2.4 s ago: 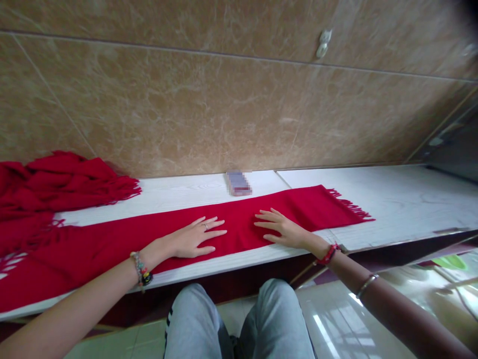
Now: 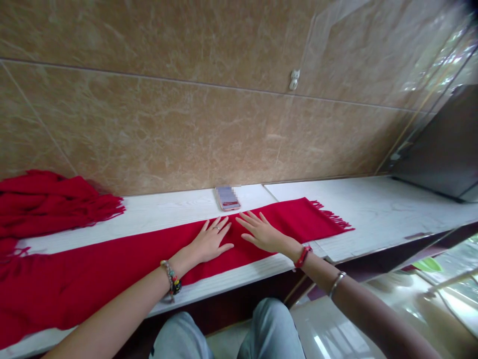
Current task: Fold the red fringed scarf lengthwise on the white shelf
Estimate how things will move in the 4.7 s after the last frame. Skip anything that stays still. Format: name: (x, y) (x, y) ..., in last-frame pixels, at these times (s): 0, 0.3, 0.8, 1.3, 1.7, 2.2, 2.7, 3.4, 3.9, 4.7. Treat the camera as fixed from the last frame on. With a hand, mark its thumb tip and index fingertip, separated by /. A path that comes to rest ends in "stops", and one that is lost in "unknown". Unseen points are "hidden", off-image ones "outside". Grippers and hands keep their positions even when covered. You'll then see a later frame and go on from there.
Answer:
long red fringed scarf: (232, 242) (232, 242) (232, 242) (232, 242) (232, 242) (232, 242) (232, 242) (232, 242) (180, 268) (192, 265)
right hand: (244, 238)/(236, 222) (257, 228)/(251, 215) (260, 220)/(254, 211) (263, 221)/(257, 207) (279, 226)/(272, 215) (261, 231)/(253, 217) (198, 259)/(189, 240) (139, 274)/(131, 260) (140, 251)/(139, 253) (144, 242)/(146, 244)

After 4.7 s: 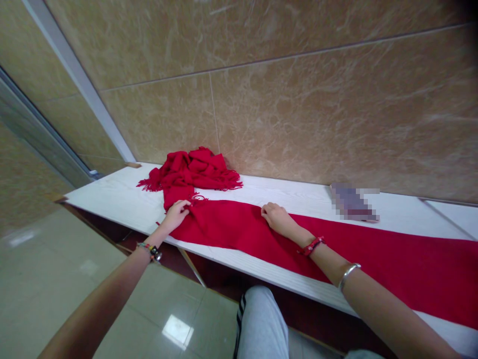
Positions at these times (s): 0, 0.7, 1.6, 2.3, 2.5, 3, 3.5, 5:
long red fringed scarf: (299, 251) (303, 234) (307, 235) (332, 251) (338, 252) (330, 255) stops
left hand: (187, 208)/(190, 205) (218, 236)/(227, 227) (258, 234)/(259, 231) (286, 258)/(292, 257) (289, 252)/(301, 248) (303, 255)/(314, 241) (253, 237)/(261, 220) (206, 208)/(208, 201)
right hand: (262, 213)/(261, 214) (299, 267)/(281, 261) (320, 252)/(310, 245) (334, 274)/(323, 273) (337, 274)/(323, 275) (340, 282)/(316, 271) (316, 265)/(299, 241) (244, 233)/(240, 219)

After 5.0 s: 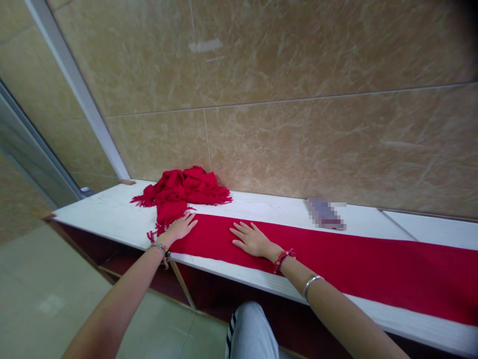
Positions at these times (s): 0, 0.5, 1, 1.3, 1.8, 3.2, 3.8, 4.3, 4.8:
long red fringed scarf: (293, 249) (293, 249) (293, 249) (293, 249) (333, 245) (382, 240) outside (470, 280) (391, 260)
left hand: (199, 221)/(201, 215) (258, 232)/(263, 224) (291, 233)/(295, 224) (296, 227)/(294, 227) (306, 228)/(307, 228) (346, 210)/(343, 214) outside outside (411, 251)/(413, 233)
right hand: (233, 242)/(230, 230) (278, 255)/(270, 239) (332, 287)/(320, 274) (325, 275)/(311, 270) (327, 274)/(323, 273) (393, 263)/(384, 266) outside outside (474, 257)/(463, 237)

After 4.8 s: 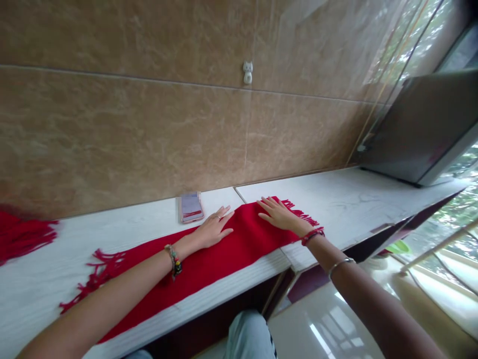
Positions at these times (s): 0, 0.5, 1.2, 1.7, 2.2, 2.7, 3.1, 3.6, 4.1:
left hand: (232, 227)/(234, 211) (187, 251)/(195, 234) (116, 259)/(127, 253) (118, 266)/(125, 267) (113, 256)/(119, 259) (109, 278)/(110, 280) (95, 283)/(107, 276) (96, 289)/(108, 286) (79, 309)/(97, 298)
right hand: (258, 215)/(255, 202) (237, 215)/(235, 203) (177, 260)/(175, 245) (180, 259)/(176, 247) stops

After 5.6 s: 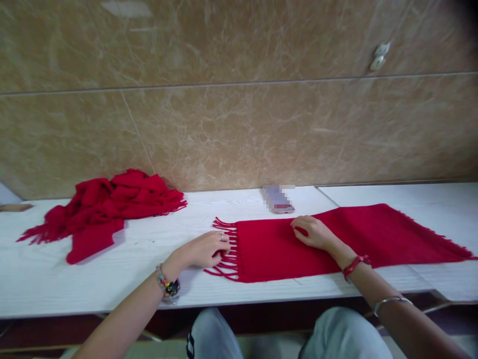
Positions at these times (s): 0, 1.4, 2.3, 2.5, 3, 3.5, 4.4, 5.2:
long red fringed scarf: (323, 249) (323, 249) (336, 239) (332, 239) (322, 236) (324, 241) (321, 247) (308, 241)
left hand: (219, 255)/(221, 262) (252, 266)/(257, 263) (242, 254)/(256, 254) (251, 261)/(256, 256) (244, 246)/(251, 246) (235, 252)/(242, 253) (234, 296)/(232, 295) (231, 264)/(235, 260)
right hand: (296, 231)/(292, 233) (293, 227)/(294, 230) (294, 268)/(288, 263) (296, 264)/(289, 264) (292, 255)/(284, 255) (296, 256)/(285, 253) (284, 286)/(268, 287) (263, 263)/(254, 262)

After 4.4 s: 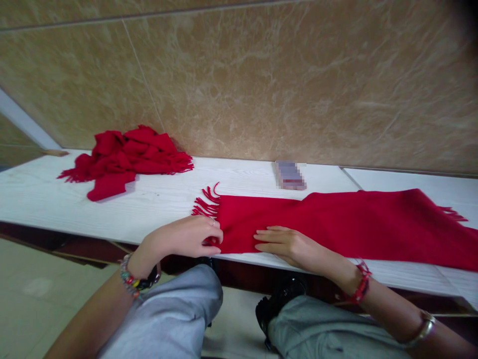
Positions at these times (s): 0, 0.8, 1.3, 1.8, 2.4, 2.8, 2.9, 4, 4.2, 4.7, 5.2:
long red fringed scarf: (321, 223) (309, 216) (308, 216) (313, 214) (312, 207) (290, 208) (265, 210) (262, 207) (265, 209) (266, 209) (268, 207)
left hand: (218, 250)/(217, 249) (222, 224)/(227, 222) (220, 215)/(227, 218) (214, 217)/(219, 218) (217, 213)/(225, 214) (194, 209)/(205, 203) unknown
right hand: (270, 252)/(253, 250) (254, 230)/(246, 227) (262, 221)/(255, 224) (272, 221)/(266, 224) (293, 218)/(288, 221) (281, 225)/(273, 222) (281, 225)/(271, 224) (303, 229)/(297, 230) (305, 232)/(300, 230) (338, 236)/(317, 224) (358, 238)/(352, 242)

